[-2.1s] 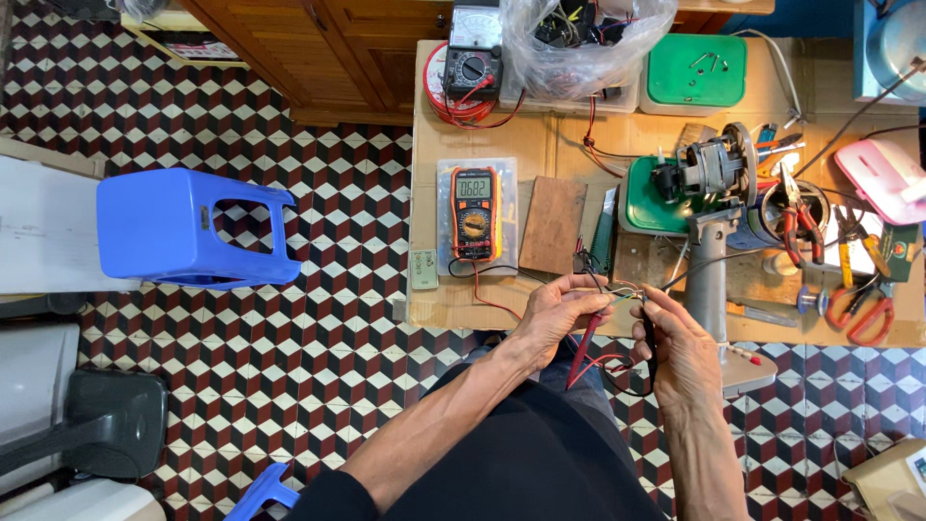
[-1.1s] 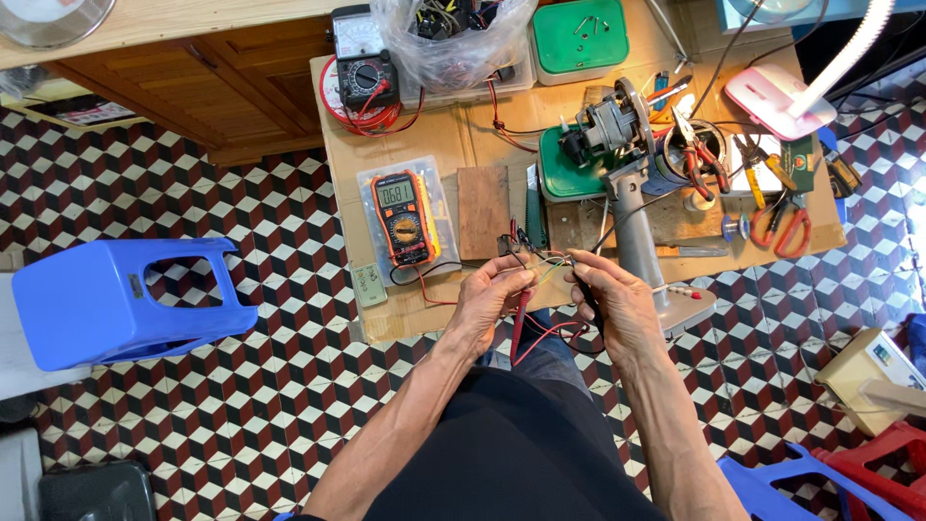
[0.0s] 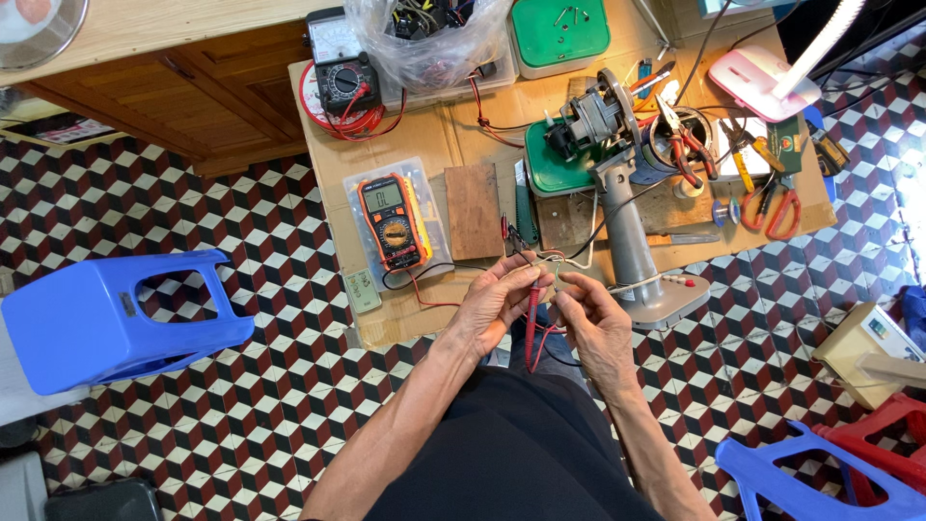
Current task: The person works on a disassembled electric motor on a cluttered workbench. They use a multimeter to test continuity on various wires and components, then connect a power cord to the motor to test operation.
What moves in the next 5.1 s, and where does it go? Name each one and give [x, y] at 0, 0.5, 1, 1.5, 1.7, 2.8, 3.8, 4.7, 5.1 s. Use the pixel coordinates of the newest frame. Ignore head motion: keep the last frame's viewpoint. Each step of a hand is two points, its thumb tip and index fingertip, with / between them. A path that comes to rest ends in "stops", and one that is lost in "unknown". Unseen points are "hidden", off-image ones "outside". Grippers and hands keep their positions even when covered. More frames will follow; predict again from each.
red multimeter probe: [532, 317] [531, 316] [527, 328] [525, 324] [524, 326] [524, 319] [516, 318] stops
black multimeter probe: [569, 307] [571, 305] [578, 302] [575, 297] [576, 296] [570, 297] [552, 319] stops
bundle of motor wires with black capacitor: [554, 263] [554, 264] [546, 269] [546, 270] [547, 271] [546, 267] [539, 269] stops
right hand: [562, 302]/[561, 279] [569, 294]/[561, 279] [575, 298]/[565, 285] [574, 292]/[567, 280] [574, 292]/[566, 278] [572, 285]/[566, 263] [552, 300]/[537, 297] stops

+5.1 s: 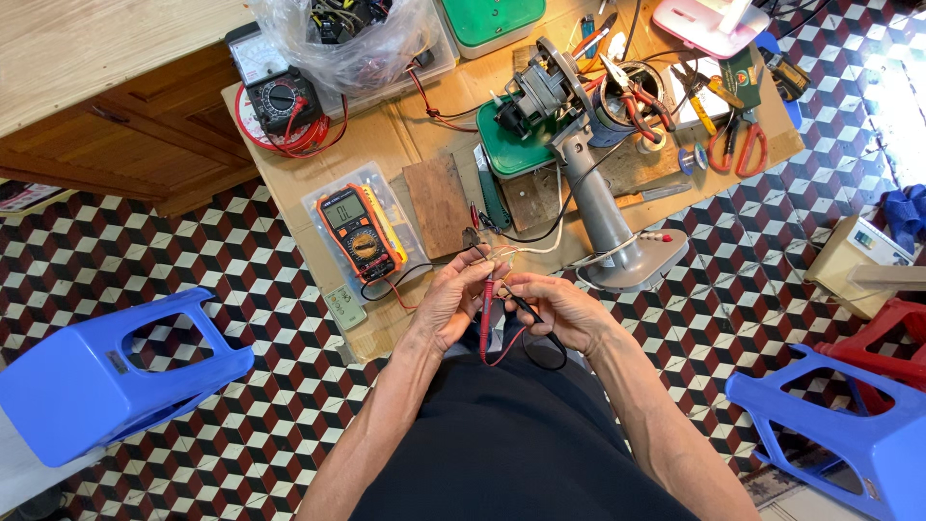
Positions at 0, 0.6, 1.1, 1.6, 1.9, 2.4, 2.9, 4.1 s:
black multimeter probe: [524, 305] [524, 305] [525, 307] [526, 307] [521, 305] [532, 308] [535, 307] [561, 299]
right hand: [518, 287]/[502, 282] [517, 286]/[502, 283] [517, 289]/[502, 286] [518, 289]/[500, 290] [514, 287]/[498, 289] [523, 290]/[509, 289] [528, 288]/[515, 284] [553, 282]/[540, 275]

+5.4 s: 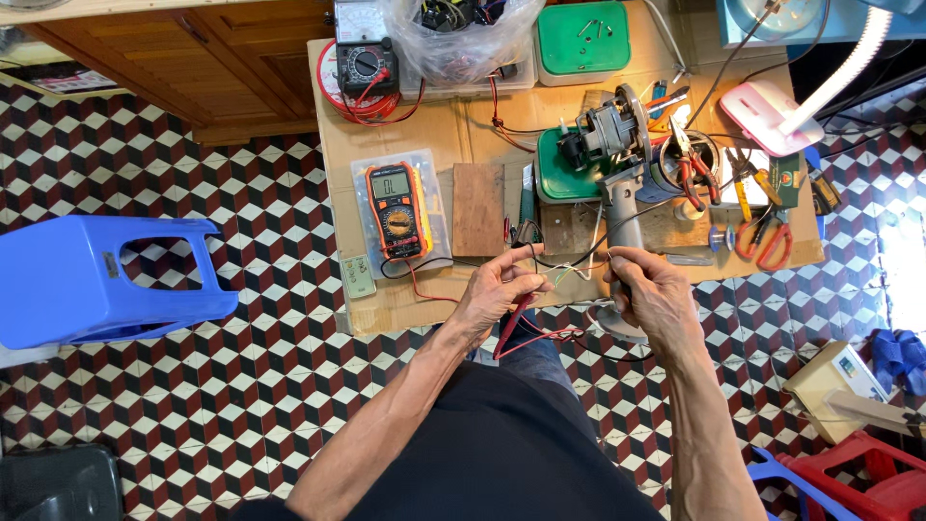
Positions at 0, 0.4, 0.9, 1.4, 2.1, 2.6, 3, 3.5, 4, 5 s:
black multimeter probe: [616, 287] [622, 294] [615, 293] [614, 296] [611, 295] [610, 294] [610, 294] [608, 293] [606, 293] [598, 296]
left hand: [538, 278]/[541, 250] [537, 277]/[540, 248] [537, 282]/[537, 252] [537, 282]/[536, 252] [536, 281]/[535, 252] [536, 281]/[532, 250] [532, 277]/[531, 247] [530, 277]/[529, 246] [528, 273]/[527, 244] [519, 263]/[516, 232]
right hand: [621, 262]/[605, 256] [627, 266]/[610, 264] [614, 269]/[602, 264] [612, 271]/[597, 266] [611, 270]/[594, 269] [608, 268]/[593, 265] stops

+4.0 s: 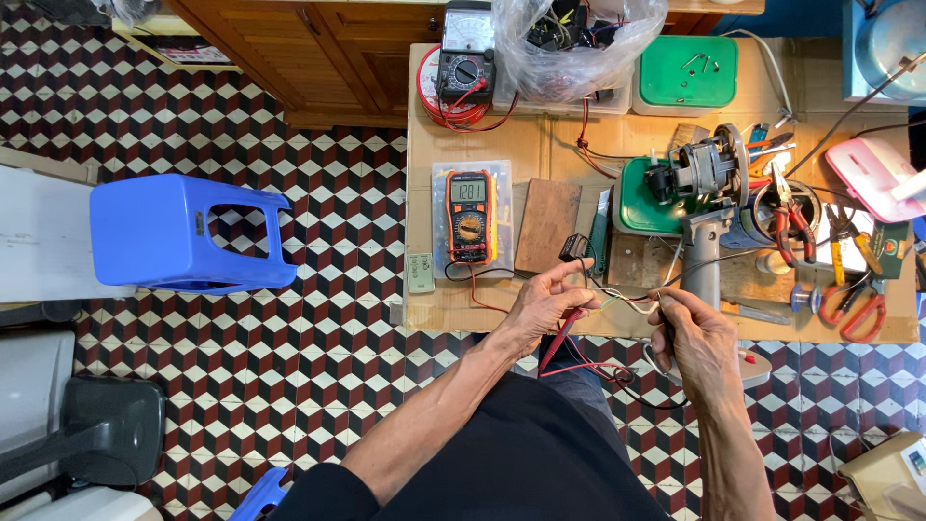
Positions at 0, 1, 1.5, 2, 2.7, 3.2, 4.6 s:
red multimeter probe: [560, 334] [555, 322] [564, 318] [571, 319] [574, 320] [575, 321] [563, 294]
black multimeter probe: [667, 326] [656, 328] [657, 315] [656, 288] [669, 286] [665, 288] [669, 316]
bundle of motor wires with black capacitor: [615, 292] [607, 282] [607, 275] [607, 275] [616, 276] [617, 271] [645, 266]
left hand: [587, 292]/[589, 263] [578, 280]/[579, 250] [584, 276]/[584, 245] [595, 280]/[596, 248] [596, 282]/[600, 251] [605, 288]/[612, 254] [564, 255]/[567, 251]
right hand: [669, 299]/[652, 293] [666, 297]/[648, 294] [635, 296]/[630, 315] [628, 280]/[630, 270] [644, 275]/[638, 270] [639, 274]/[632, 268] [684, 252]/[677, 256]

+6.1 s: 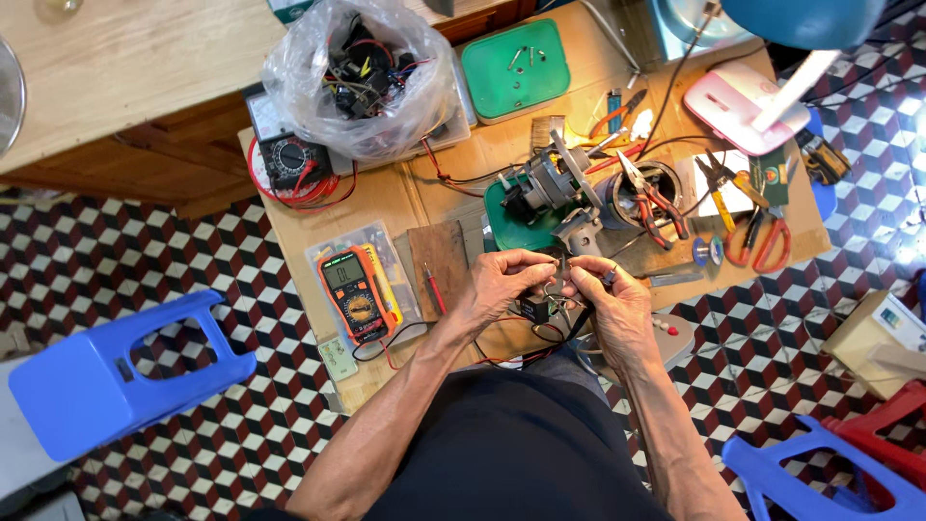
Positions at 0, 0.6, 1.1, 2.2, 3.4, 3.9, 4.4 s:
bundle of motor wires with black capacitor: [553, 297] [554, 321] [550, 334] [530, 352] [533, 347] [532, 350] [537, 358]
left hand: [545, 267]/[552, 263] [549, 283]/[555, 280] [552, 297]/[559, 286] [513, 309]/[524, 297] [530, 320]/[541, 313] [532, 322]/[540, 316] [544, 343]/[547, 340]
right hand: [580, 273]/[574, 264] [579, 307]/[568, 300] [566, 332]/[555, 328] [557, 322]/[549, 320] [543, 327]/[539, 324] [544, 335]/[545, 327] [554, 345]/[555, 335]

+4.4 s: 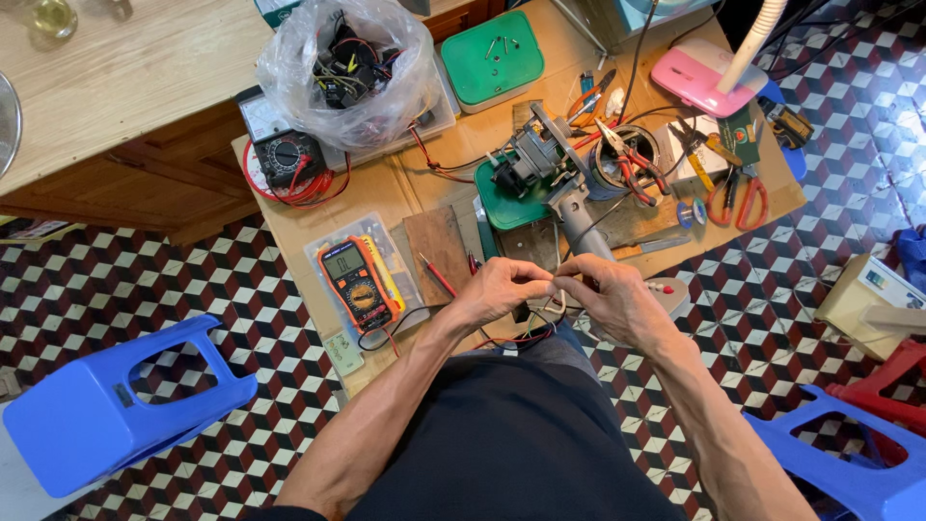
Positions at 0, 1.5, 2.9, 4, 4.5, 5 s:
left hand: [549, 288]/[552, 289] [559, 300]/[557, 302] [554, 299]/[555, 296] [546, 291]/[545, 285] [505, 331]/[508, 337] [534, 335]/[533, 328]
right hand: [559, 283]/[559, 277] [576, 306]/[574, 295] [568, 296]/[575, 293] [554, 282]/[559, 287] [550, 268]/[548, 280] [553, 273]/[555, 284]

